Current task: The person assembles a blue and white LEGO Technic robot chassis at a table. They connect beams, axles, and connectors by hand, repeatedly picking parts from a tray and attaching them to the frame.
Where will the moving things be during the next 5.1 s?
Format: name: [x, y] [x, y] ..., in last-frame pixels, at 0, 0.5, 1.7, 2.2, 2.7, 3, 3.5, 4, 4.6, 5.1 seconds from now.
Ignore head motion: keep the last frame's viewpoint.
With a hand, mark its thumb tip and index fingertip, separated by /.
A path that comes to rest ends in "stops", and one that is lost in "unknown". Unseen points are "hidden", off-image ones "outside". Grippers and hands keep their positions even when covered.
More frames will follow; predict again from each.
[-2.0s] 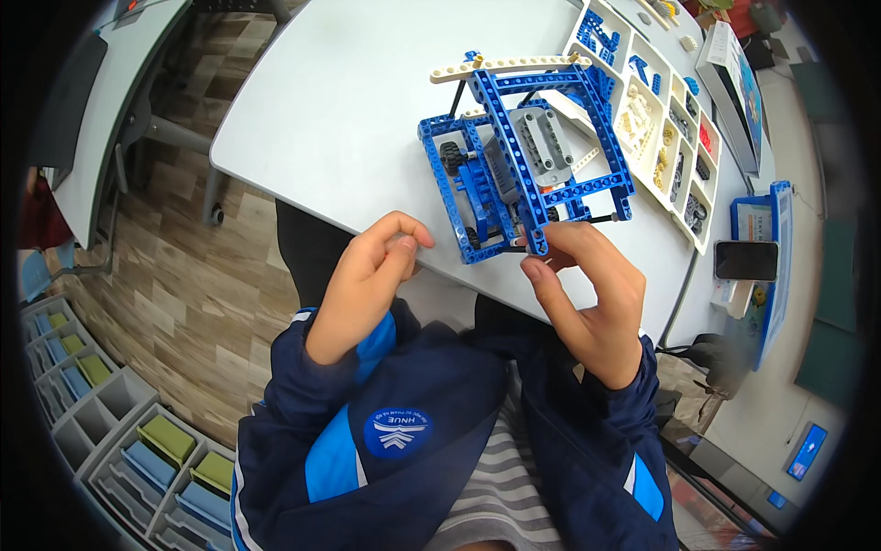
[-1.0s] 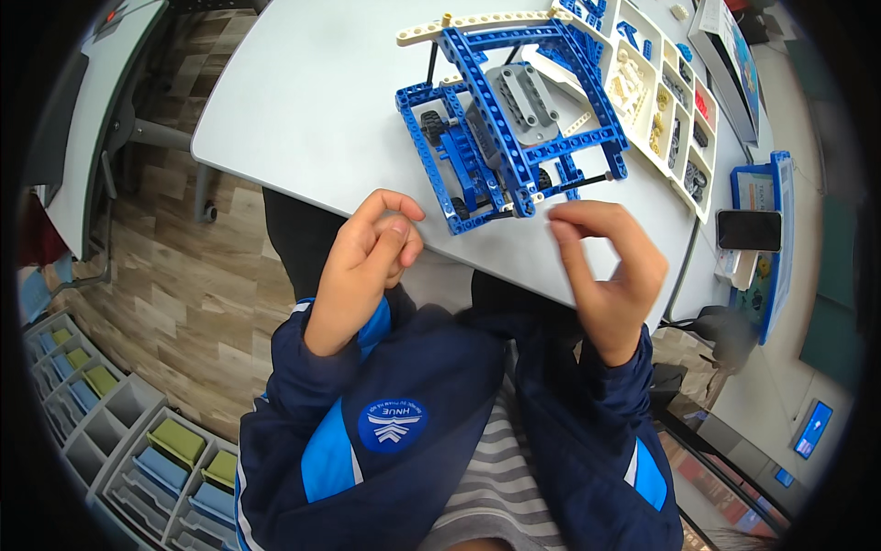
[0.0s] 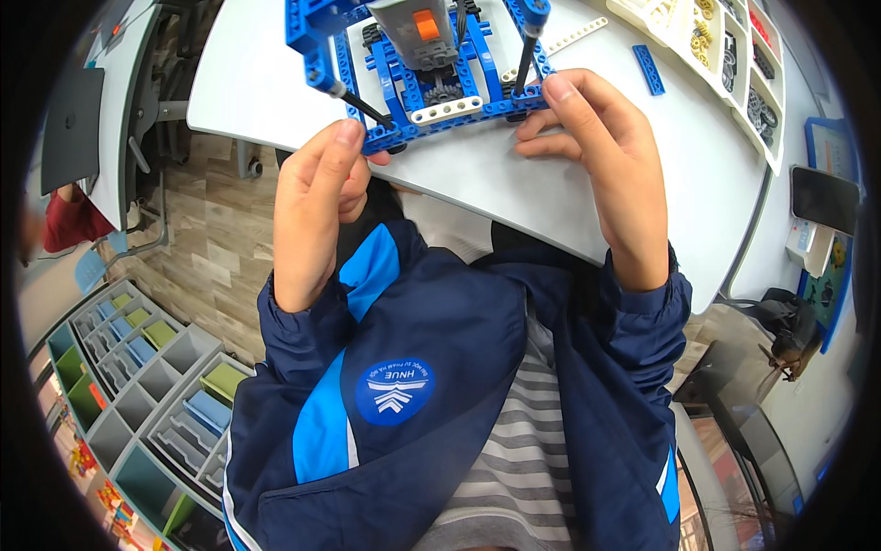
blue LEGO Technic chassis: [429, 48] [436, 57] [447, 46] [435, 37] [431, 32] [428, 35] [438, 55] [451, 40] [453, 21] [452, 16]
small red LEGO pin: hidden [313, 170] [270, 139] [280, 132] [257, 124] [258, 128] [290, 150] [315, 168] [312, 181] [311, 160]
small red LEGO pin: hidden hidden [268, 174] [258, 161] [249, 148] [254, 159] [284, 174] [308, 186] [305, 197] [306, 177]
left hand: [346, 119]/[371, 164] [285, 89]/[324, 184] [341, 117]/[258, 31] [375, 140]/[294, 31] [337, 107]/[309, 38] [342, 113]/[307, 41] [362, 179]/[343, 133] [377, 159]/[346, 104] [373, 159]/[337, 122] [356, 126]/[347, 107]
right hand: [556, 76]/[526, 92] [585, 71]/[533, 84] [619, 52]/[563, 37] [558, 94]/outside [588, 76]/[603, 7] [586, 75]/[600, 7] [567, 158]/[576, 117] [551, 153]/[553, 104] [554, 134]/[553, 85] [538, 132]/[535, 94]

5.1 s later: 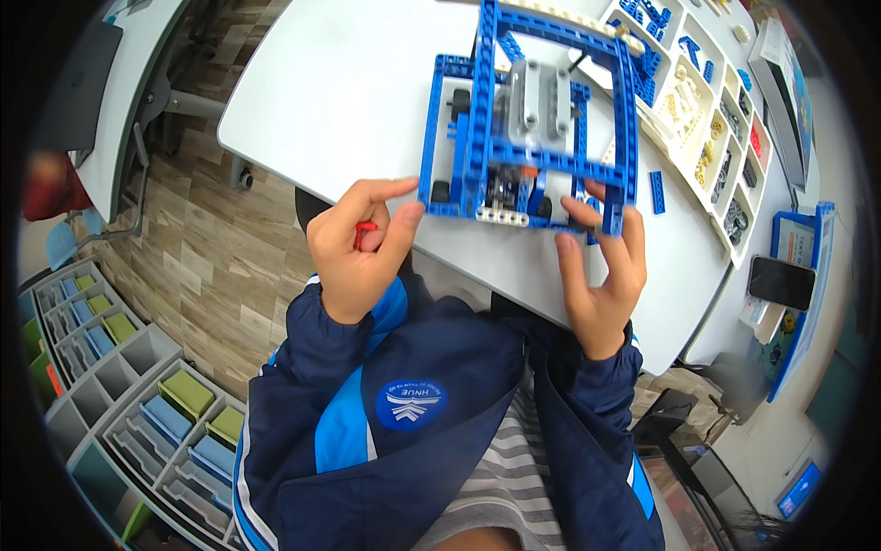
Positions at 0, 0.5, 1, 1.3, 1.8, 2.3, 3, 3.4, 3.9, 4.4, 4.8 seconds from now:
blue LEGO Technic chassis: [530, 131] [531, 118] [523, 93] stops
small red LEGO pin: [366, 226] [376, 236] [503, 235] [560, 237] [624, 239] [611, 235] [630, 255] [655, 249] hidden hidden hidden
small red LEGO pin: [359, 241] [363, 240] [484, 284] [519, 267] [567, 243] [573, 242] [624, 261] [647, 255] hidden hidden hidden
left hand: [415, 203]/[409, 182] [371, 238]/[388, 202] [520, 289]/[538, 276] [549, 262]/[560, 273] [565, 253]/[594, 235] [573, 249]/[581, 221] [607, 261]/[629, 251] [632, 258]/[648, 246] [621, 250]/[627, 239] [613, 251]/[622, 246] [616, 256]/[628, 249]
right hand: [564, 236]/[572, 209] [567, 231]/[574, 200] [526, 301]/[519, 274] [547, 289]/[556, 253] [626, 249]/[636, 232] [613, 245]/[622, 228] [632, 268]/[625, 254] [659, 257]/[657, 246] [758, 139]/[757, 138] [732, 115]/[722, 100] [733, 119]/[724, 97]

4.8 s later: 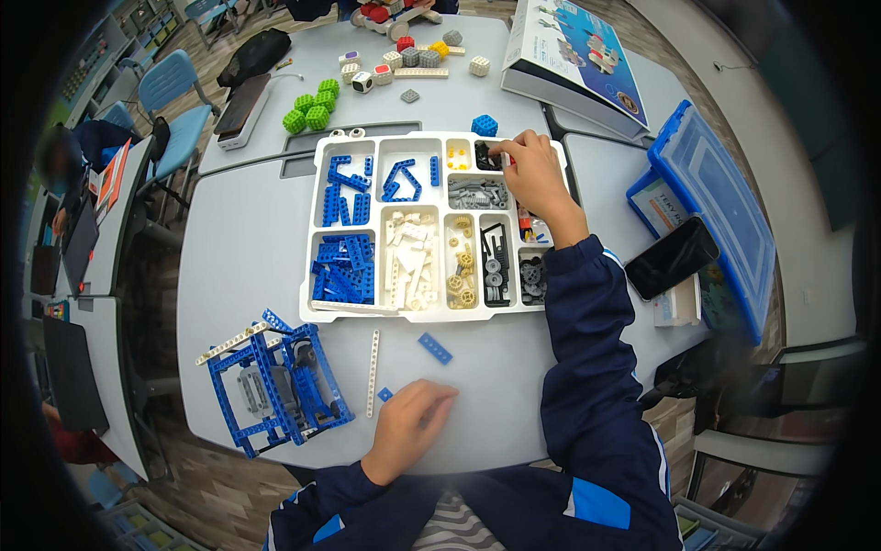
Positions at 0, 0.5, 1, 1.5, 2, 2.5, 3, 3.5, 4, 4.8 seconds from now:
left hand: [447, 401]/[452, 392] [448, 403]/[453, 393] [450, 404]/[453, 393] [450, 405]/[453, 395] [451, 406]/[453, 396] [462, 377]/[464, 359] [400, 269]/[447, 280] [422, 284]/[453, 291] [429, 292]/[453, 297] [465, 334]/[472, 302]
right hand: [515, 165]/[494, 153] [509, 167]/[493, 156] [500, 168]/[489, 161] [494, 169]/[488, 160] [492, 164]/[492, 157] [489, 143]/[486, 137] [436, 298]/[445, 292] [498, 137]/[496, 148] [500, 148]/[497, 140] [498, 173]/[508, 166]

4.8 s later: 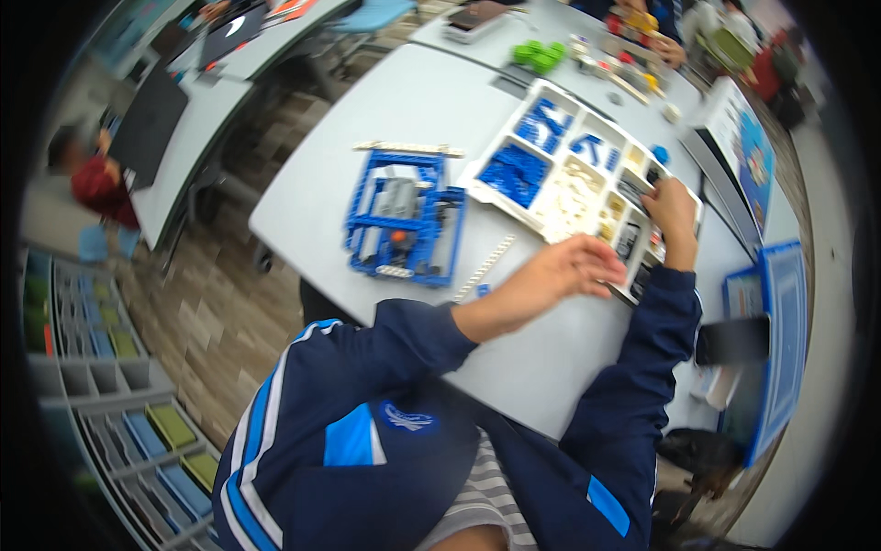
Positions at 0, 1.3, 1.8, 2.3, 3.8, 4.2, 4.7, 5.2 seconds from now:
blue LEGO Technic chassis: [403, 216] [403, 216] [403, 216] [403, 209] [398, 208] [396, 208] [391, 208] [384, 207]
small black LEGO pin: hidden [390, 329] [394, 258] [391, 238] [398, 240] [400, 241] [394, 241] hidden
left hand: [592, 276]/[609, 257] [374, 322]/[390, 332] [374, 283]/[370, 249] [393, 266]/[385, 239] [400, 270]/[389, 231] stops
right hand: [645, 198]/[654, 199] [408, 339]/[391, 321] [407, 273]/[380, 242] [408, 248]/[375, 221] [414, 247]/[379, 225] [418, 249]/[381, 228] [413, 246]/[381, 232] [396, 253]/[377, 228]

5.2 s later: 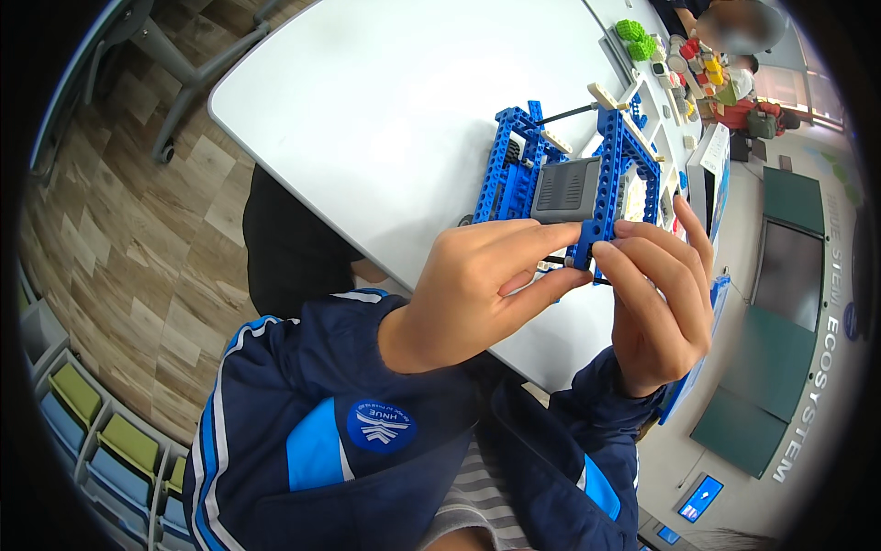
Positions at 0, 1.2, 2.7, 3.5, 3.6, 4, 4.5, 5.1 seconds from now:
blue LEGO Technic chassis: [574, 189] [573, 190] [589, 215] [581, 206] [578, 200] [578, 207] [580, 205] [584, 212]
small black LEGO pin: hidden hidden [542, 370] [631, 265] [630, 263] hidden hidden hidden
left hand: [571, 279]/[577, 229] [569, 282]/[581, 234] [561, 385]/[596, 319] [597, 303]/[606, 260] [605, 290]/[609, 258] [610, 275]/[618, 264] [605, 278]/[607, 268] [589, 277]/[589, 254]
right hand: [601, 274]/[604, 242] [594, 250]/[591, 241] [541, 366]/[554, 361] [639, 273]/[646, 268] [640, 278]/[647, 268] [638, 284]/[641, 272] [621, 291]/[641, 273] [589, 288]/[624, 279]

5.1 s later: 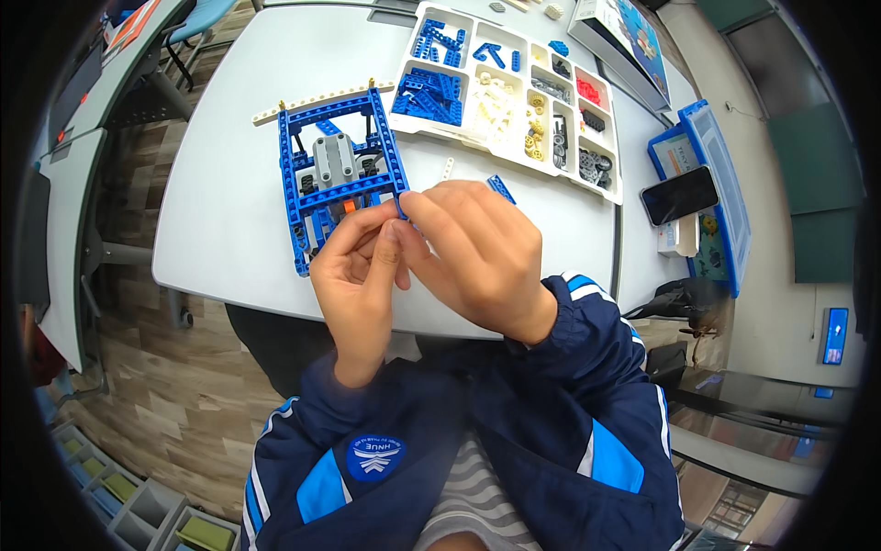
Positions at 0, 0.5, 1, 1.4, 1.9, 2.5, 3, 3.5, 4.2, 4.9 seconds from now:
long white LEGO beam: [446, 174] [446, 174] [446, 174] [457, 184] [314, 228] [306, 226] [301, 225] [295, 229] [327, 220] [333, 220]
left hand: [395, 221]/[400, 200] [380, 202]/[410, 189] [395, 246]/[388, 199] [301, 326]/[256, 279] [291, 255]/[289, 209] [268, 223]/[319, 186] [257, 222]/[316, 184] [245, 223]/[317, 186] [270, 218]/[315, 191] [273, 216]/[311, 188]
right hand: [418, 229]/[416, 198] [415, 224]/[413, 192] [474, 191]/[459, 170] [497, 182]/[492, 171] [407, 208]/[381, 187] [407, 208]/[382, 184] [407, 210]/[377, 183] [402, 212]/[369, 189] [436, 180]/[422, 174] [429, 180]/[400, 214]

